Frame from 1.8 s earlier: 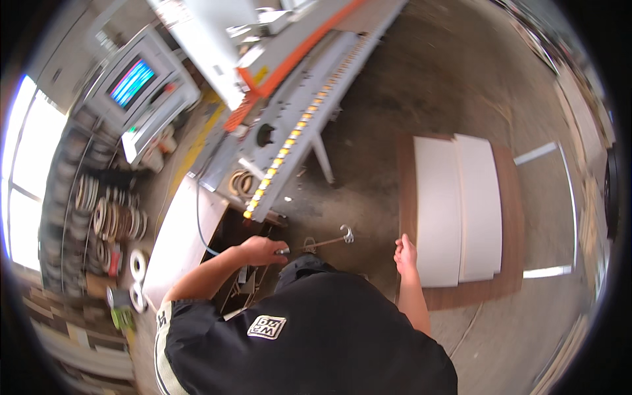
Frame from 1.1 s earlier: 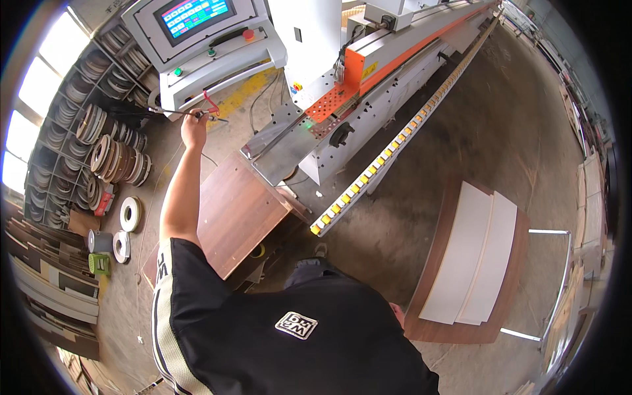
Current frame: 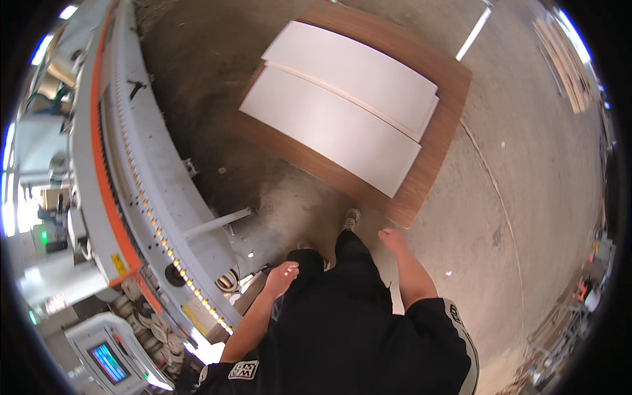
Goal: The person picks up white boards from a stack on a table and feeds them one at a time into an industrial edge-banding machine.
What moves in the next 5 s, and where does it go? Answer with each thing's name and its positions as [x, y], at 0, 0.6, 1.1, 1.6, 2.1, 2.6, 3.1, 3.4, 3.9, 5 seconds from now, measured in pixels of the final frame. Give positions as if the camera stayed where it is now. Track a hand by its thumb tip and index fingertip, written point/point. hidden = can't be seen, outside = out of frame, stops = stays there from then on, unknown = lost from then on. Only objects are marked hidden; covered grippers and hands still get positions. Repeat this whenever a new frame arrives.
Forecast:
white board: [331, 126] [334, 127] [318, 133] [338, 152] [325, 178] [255, 246] [261, 312] [252, 330] [232, 328] [207, 298]
left hand: [296, 271]/[297, 266] [304, 252]/[302, 252] [299, 244]/[298, 243] [306, 183]/[312, 187] [314, 204]/[321, 200] [281, 292]/[283, 278] [286, 346]/[283, 340] [276, 357]/[274, 347] [262, 345]/[264, 337] [261, 350]/[266, 340]
right hand: [380, 233]/[382, 236] [388, 192]/[397, 198] [353, 208]/[356, 211] [393, 265]/[401, 262] [443, 274]/[447, 266] [408, 169]/[397, 175] [252, 219]/[266, 214] [206, 258]/[212, 249] [218, 300]/[229, 297] [178, 253]/[188, 253]

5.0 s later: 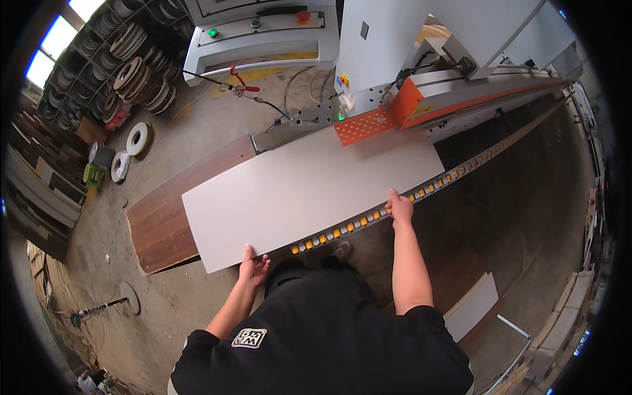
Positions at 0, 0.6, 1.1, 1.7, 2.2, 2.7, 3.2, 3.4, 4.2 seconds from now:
white board: [318, 185] [339, 180] [362, 177] [410, 165] [517, 184] stops
white board: [474, 306] [474, 306] [474, 306] [474, 306] [474, 306] [474, 306] [446, 337] [443, 339] [436, 363]
left hand: [247, 245]/[257, 249] [259, 256]/[255, 235] [301, 240]/[297, 217] [335, 222]/[332, 217] [374, 318]/[374, 312] [372, 325]/[371, 321] [380, 315]/[380, 312] [381, 314]/[380, 310] [425, 328]/[421, 330]
right hand: [392, 189]/[390, 202] [328, 221]/[331, 232] [362, 268]/[361, 278] [349, 344]/[344, 345] [363, 359]/[355, 359] [382, 355]/[374, 355] [389, 355]/[378, 358] [383, 358]/[373, 358] [349, 388]/[348, 387]

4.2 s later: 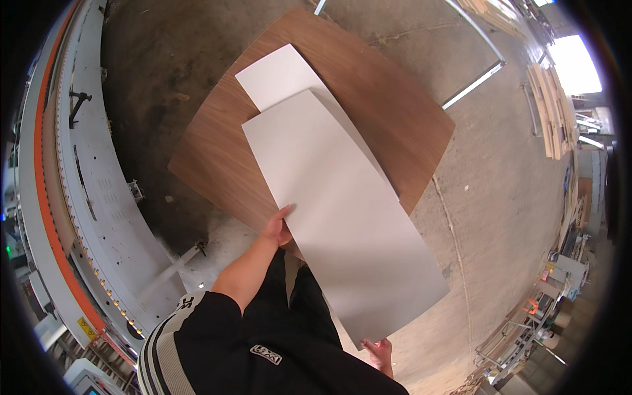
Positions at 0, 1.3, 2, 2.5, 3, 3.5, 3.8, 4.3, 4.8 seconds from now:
white board: [341, 212] [215, 357] [201, 394] [190, 393] [179, 380] [171, 355] [162, 356] [151, 360] [130, 345]
left hand: [290, 207]/[299, 205] [254, 383]/[249, 377] [232, 389]/[230, 382] outside outside/[249, 392] [222, 384]/[225, 378] outside [217, 383]/[205, 384] [190, 366]/[180, 366]
right hand: [361, 341]/[368, 330] [221, 294]/[233, 286] [169, 350]/[178, 347] [183, 360]/[192, 358] [164, 342]/[171, 342] [139, 313]/[146, 313] [160, 328]/[168, 326] [239, 309]/[253, 309] [269, 310]/[282, 311]

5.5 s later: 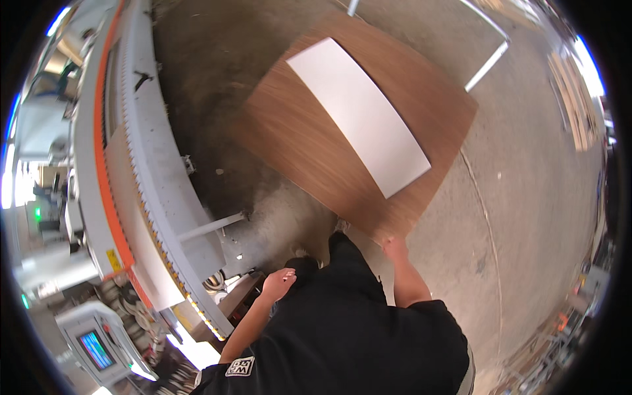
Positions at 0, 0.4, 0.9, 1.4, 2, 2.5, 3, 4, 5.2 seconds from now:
white board: [361, 114] [366, 120] [357, 132] [358, 140] [385, 165] [386, 212] [252, 227] [221, 344] [193, 333]
left hand: [294, 278]/[293, 272] [299, 271]/[297, 270] [292, 268]/[291, 268] [285, 266]/[285, 267] [336, 208]/[340, 215] [360, 204]/[368, 205] [276, 272]/[283, 257] [253, 355]/[254, 351] [259, 366]/[262, 363]
right hand: [385, 240]/[388, 245] [394, 191]/[393, 202] [329, 193]/[326, 202] [324, 211]/[327, 212] [386, 290]/[390, 286] [437, 340]/[445, 330] [426, 186]/[414, 187] [181, 276]/[185, 270] [187, 286]/[196, 285]

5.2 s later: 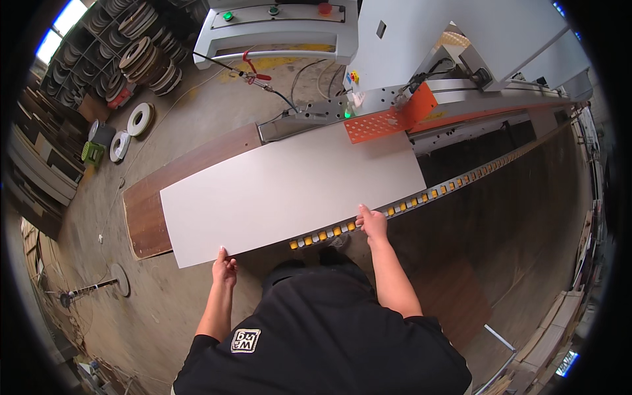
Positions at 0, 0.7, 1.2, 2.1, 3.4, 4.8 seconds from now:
white board: [294, 190] [331, 179] [359, 169] [416, 165] [487, 182] hidden
left hand: [221, 247]/[226, 252] [267, 252]/[263, 252] [266, 246]/[264, 227] [329, 245]/[331, 232] [298, 305]/[300, 298] [353, 384]/[352, 381]
right hand: [361, 205]/[359, 217] [376, 201]/[376, 214] [353, 208]/[351, 221] [329, 200]/[344, 175] [279, 350]/[274, 348] outside

